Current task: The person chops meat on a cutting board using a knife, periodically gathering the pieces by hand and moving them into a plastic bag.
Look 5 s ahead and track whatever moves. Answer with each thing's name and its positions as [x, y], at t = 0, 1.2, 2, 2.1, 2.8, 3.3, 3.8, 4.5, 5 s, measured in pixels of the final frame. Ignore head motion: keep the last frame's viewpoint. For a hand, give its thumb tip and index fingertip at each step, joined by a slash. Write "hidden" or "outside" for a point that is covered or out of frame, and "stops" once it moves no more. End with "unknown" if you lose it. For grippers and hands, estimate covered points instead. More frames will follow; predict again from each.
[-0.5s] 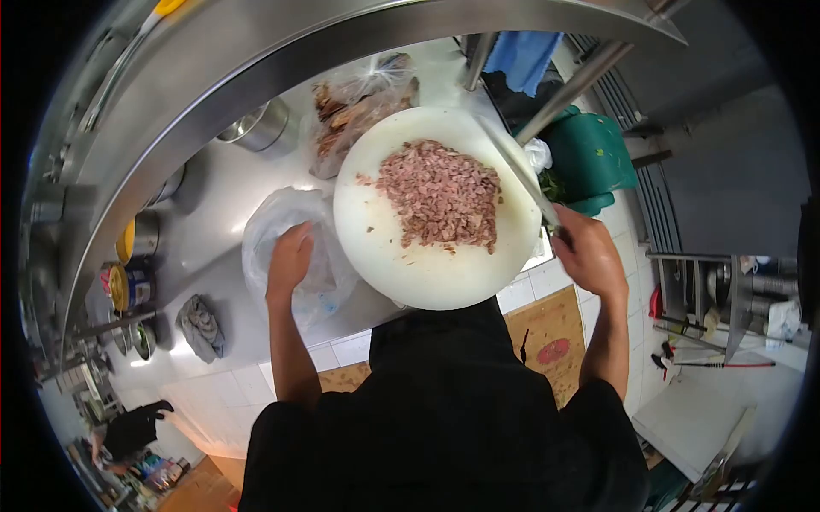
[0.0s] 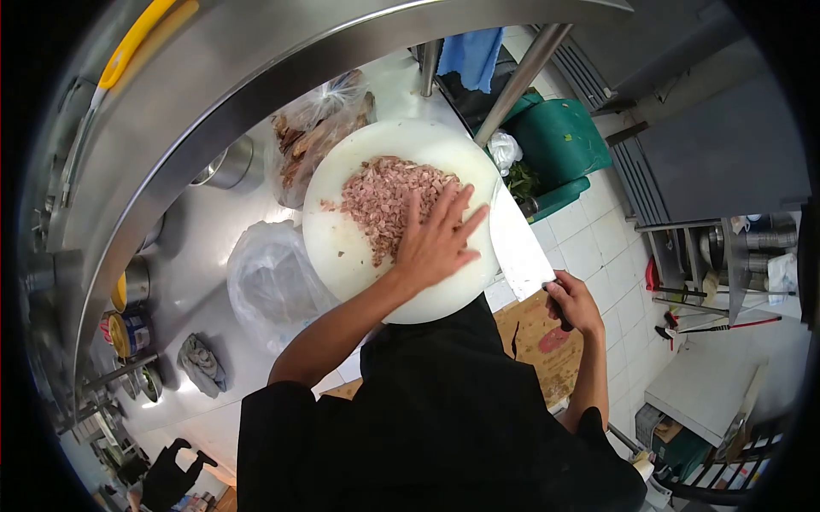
large steel kitchen knife: [523, 253] [466, 249] [424, 146] [457, 151] [511, 235] [447, 232] [468, 231] [276, 285] [400, 136]
pile of chopped meat: [395, 205] [385, 205] [385, 214] [385, 214] [402, 212] [380, 216] [380, 214] [370, 228] [370, 228]
left hand: [476, 256]/[480, 205] [443, 229]/[444, 208] [309, 274]/[285, 252] [385, 270]/[344, 232] [421, 195]/[385, 149] [457, 219]/[444, 193] [460, 208]/[458, 193] [260, 270]/[252, 260] [326, 277]/[287, 249]
right hand: [549, 284]/[544, 280] [485, 247]/[494, 253] [503, 160]/[496, 145] [520, 179]/[506, 164] [541, 256]/[542, 269] [475, 246]/[486, 250] [495, 226]/[502, 238] [294, 266]/[303, 258] [464, 144]/[449, 135]

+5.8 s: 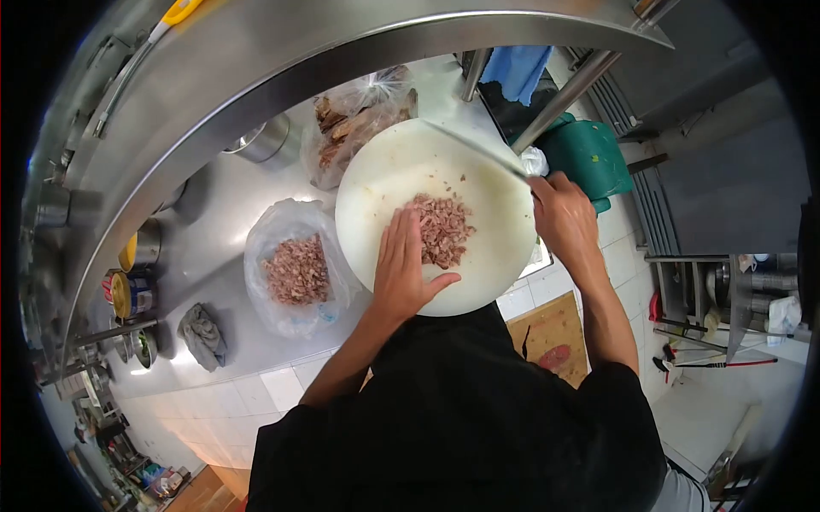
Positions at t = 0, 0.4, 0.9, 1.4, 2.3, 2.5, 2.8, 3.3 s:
large steel kitchen knife: [487, 156] [501, 216] [522, 236] [480, 256] [427, 200] [483, 183] [517, 225] [531, 240]
pile of chopped meat: [438, 229] [437, 228] [457, 220] [443, 228] [299, 271] stops
left hand: [457, 279]/[412, 210] [453, 274]/[400, 211] [468, 258]/[480, 199] [480, 244]/[486, 230] [280, 265]/[276, 248] [304, 262]/[279, 242] [444, 257]/[396, 202] [407, 208]/[402, 178]
right hand: [542, 199]/[533, 181] [552, 254]/[545, 235] [551, 254]/[559, 261] [510, 266]/[521, 272] [492, 208]/[476, 193] [536, 226]/[521, 209] [566, 263]/[561, 243] [559, 266]/[564, 270]

